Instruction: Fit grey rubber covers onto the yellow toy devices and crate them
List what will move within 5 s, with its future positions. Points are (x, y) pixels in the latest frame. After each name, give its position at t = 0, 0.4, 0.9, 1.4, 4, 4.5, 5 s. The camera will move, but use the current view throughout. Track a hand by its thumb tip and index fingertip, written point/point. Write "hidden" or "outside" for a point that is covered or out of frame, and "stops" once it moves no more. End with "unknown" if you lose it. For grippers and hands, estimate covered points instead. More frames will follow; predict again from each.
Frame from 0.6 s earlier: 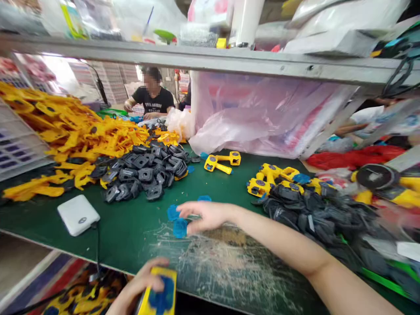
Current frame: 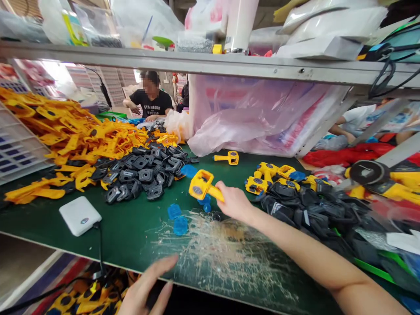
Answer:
yellow toy device: (205, 187) (214, 249) (232, 289) (223, 292) (168, 257) (173, 262) (184, 254)
grey rubber cover: hidden hidden (234, 249) (225, 254) (190, 230) (195, 234) (204, 233)
left hand: (171, 280)/(177, 260) (211, 237)/(198, 216) (236, 275)/(231, 240) (231, 280)/(212, 231) (169, 226)/(183, 222) unknown
right hand: (220, 199)/(217, 189) (251, 237)/(248, 225) (229, 238)/(225, 233) (222, 288)/(208, 241) (181, 248)/(184, 213) (183, 256)/(197, 226) (189, 250)/(192, 219)

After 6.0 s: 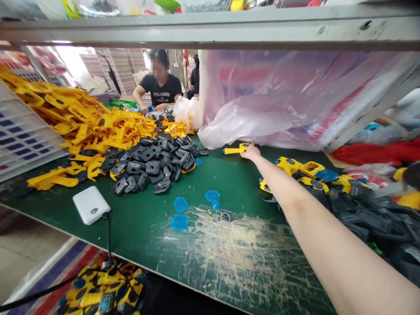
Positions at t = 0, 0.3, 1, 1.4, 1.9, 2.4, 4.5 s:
yellow toy device: (239, 150) (223, 189) (232, 276) (242, 298) (230, 293) (227, 298) (194, 254)
grey rubber cover: hidden hidden (271, 208) (252, 261) (240, 260) (233, 264) (204, 254)
right hand: (236, 148)/(240, 144) (236, 191)/(228, 171) (276, 210)/(275, 212) (254, 244)/(243, 242) (227, 289)/(229, 229) (227, 302)/(220, 221) (202, 260)/(200, 243)

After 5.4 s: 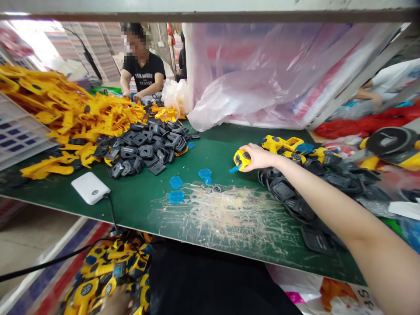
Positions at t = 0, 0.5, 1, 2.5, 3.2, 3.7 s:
yellow toy device: (242, 159) (202, 216) (203, 225) (207, 245) (202, 244) (178, 221)
grey rubber cover: hidden hidden hidden (210, 210) (206, 212) (185, 213)
right hand: (246, 170)/(240, 150) (222, 223)/(209, 194) (262, 173)/(262, 174) (211, 226)/(204, 201) (205, 229)/(201, 202) (184, 232)/(177, 192)

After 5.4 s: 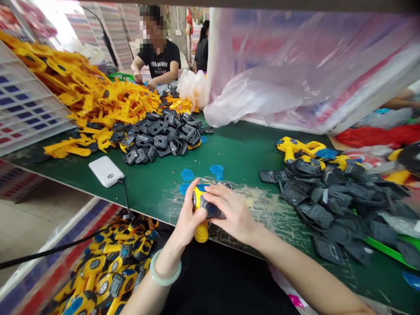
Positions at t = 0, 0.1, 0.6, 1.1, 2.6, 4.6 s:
yellow toy device: (201, 210) (199, 209) (179, 266) hidden hidden hidden
yellow toy device: (289, 148) (289, 148) (289, 148) (273, 137) (217, 233) (192, 213)
grey rubber cover: (211, 207) (209, 208) (176, 279) hidden hidden hidden
grey rubber cover: (268, 177) (268, 177) (268, 177) (268, 177) (224, 206) (206, 191)
left hand: (197, 199)/(197, 181) (207, 206)/(200, 183) (176, 291)/(190, 244) (175, 259)/(174, 265) (219, 223)/(214, 195) (183, 184)/(195, 185)
right hand: (206, 215)/(206, 193) (205, 220)/(204, 192) (230, 176)/(228, 165) (270, 142)/(270, 142) (225, 226)/(216, 191) (203, 205)/(206, 179)

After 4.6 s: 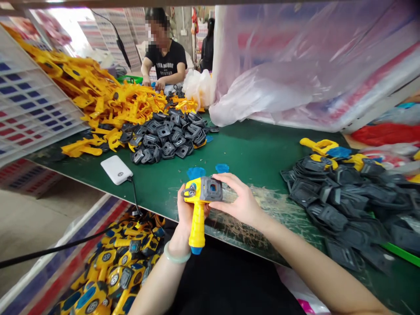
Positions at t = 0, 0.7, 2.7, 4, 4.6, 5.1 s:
yellow toy device: (198, 210) (213, 204) hidden hidden hidden hidden
yellow toy device: (319, 146) (319, 146) (296, 137) (225, 218) (245, 237) (230, 239)
grey rubber cover: (211, 189) (216, 211) hidden hidden hidden hidden
grey rubber cover: hidden hidden hidden (310, 191) (243, 212) (232, 214)
left hand: (188, 182)/(201, 184) (211, 216)/(204, 182) (201, 236)/(210, 224) (223, 201)/(228, 197) (248, 237)/(237, 201) (232, 237)/(230, 203)
right hand: (208, 202)/(211, 177) (216, 229)/(221, 180) (298, 151)/(298, 139) (300, 188)/(300, 189) (247, 226)/(241, 201) (238, 228)/(223, 193)

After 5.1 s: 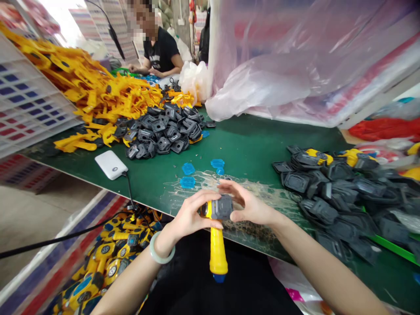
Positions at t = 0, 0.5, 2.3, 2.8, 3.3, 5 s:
yellow toy device: (217, 231) (164, 202) (170, 201) (174, 205) (179, 209) hidden
yellow toy device: (318, 157) (318, 157) (318, 157) (318, 157) (318, 157) (328, 145)
grey rubber cover: (222, 207) (159, 188) (191, 168) (189, 161) (191, 166) (191, 166)
left hand: (222, 230)/(221, 197) (156, 185)/(157, 181) (156, 183)/(161, 181) unknown
right hand: (227, 221)/(215, 188) (158, 199)/(161, 182) (196, 157)/(193, 157) (187, 168)/(189, 158) (187, 200)/(190, 180) (334, 151)/(338, 129)

